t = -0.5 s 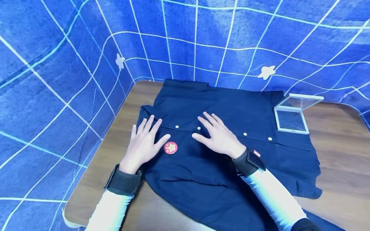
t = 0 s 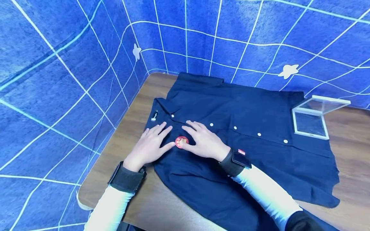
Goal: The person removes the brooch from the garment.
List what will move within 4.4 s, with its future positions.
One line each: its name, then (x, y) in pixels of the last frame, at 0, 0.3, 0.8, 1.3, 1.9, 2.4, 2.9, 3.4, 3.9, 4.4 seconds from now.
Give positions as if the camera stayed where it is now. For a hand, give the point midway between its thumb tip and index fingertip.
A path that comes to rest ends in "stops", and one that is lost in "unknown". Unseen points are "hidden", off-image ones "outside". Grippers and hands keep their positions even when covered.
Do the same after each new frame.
round red brooch: (182, 142) (182, 142) (180, 144) (179, 143) (179, 144) (181, 145) (182, 143) (184, 140) (185, 138) (186, 134)
left hand: (169, 135) (171, 143) (171, 147) (171, 146) (173, 145) (174, 143) (174, 143) (175, 141) (177, 138) (179, 133)
right hand: (177, 136) (175, 141) (175, 144) (175, 144) (176, 145) (178, 145) (177, 145) (182, 142) (178, 141) (181, 136)

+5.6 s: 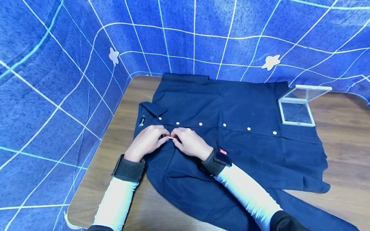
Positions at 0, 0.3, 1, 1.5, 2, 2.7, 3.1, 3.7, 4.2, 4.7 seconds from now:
right hand: (168, 139) (168, 139) (169, 139) (170, 138) (171, 138) (170, 138) (170, 139) (169, 140) (176, 141) (174, 141)

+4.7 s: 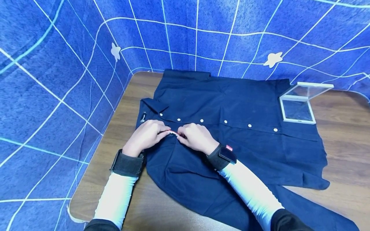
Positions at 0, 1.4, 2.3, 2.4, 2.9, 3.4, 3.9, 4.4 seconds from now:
round red brooch: (175, 133) (176, 133) (189, 134) (193, 133) (218, 126) (233, 121) (241, 121) (240, 124)
left hand: (167, 132) (163, 132) (166, 133) (167, 133) (184, 128) (212, 117) (235, 119) (235, 121)
right hand: (175, 137) (179, 138) (192, 136) (195, 136) (218, 128) (234, 124) (242, 123) (241, 125)

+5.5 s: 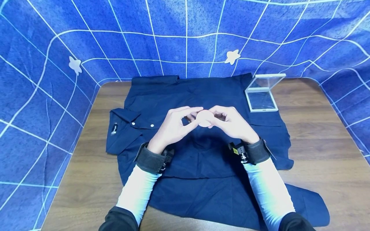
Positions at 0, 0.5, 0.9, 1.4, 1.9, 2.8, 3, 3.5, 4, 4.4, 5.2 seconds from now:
round red brooch: (205, 118) (206, 118) (206, 117) (205, 117) (204, 120) (203, 118) (202, 115) (200, 116) (198, 114) (193, 109) (198, 109)
left hand: (197, 115) (196, 116) (196, 116) (195, 117) (194, 120) (193, 118) (192, 115) (190, 116) (187, 114) (184, 110) (186, 110)
right hand: (201, 118) (203, 117) (202, 117) (200, 116) (198, 120) (197, 116) (196, 113) (194, 114) (199, 112) stops

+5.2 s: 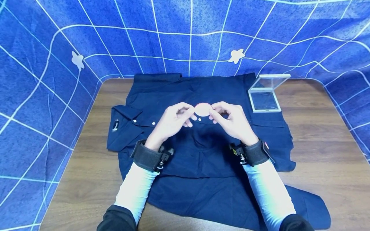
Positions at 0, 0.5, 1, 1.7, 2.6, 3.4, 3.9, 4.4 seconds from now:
round red brooch: (203, 109) (200, 112) (199, 113) (193, 114) (203, 116) (215, 108) (251, 102) (270, 99)
left hand: (191, 110) (190, 109) (189, 110) (185, 107) (190, 110) (196, 112) (237, 114) (259, 121)
right hand: (206, 111) (203, 113) (203, 114) (205, 112) (204, 114) (217, 106) (253, 100) (270, 98)

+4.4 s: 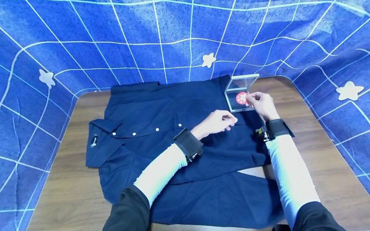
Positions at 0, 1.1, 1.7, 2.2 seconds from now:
left hand: (233, 121) (232, 127) (231, 130) (230, 132)

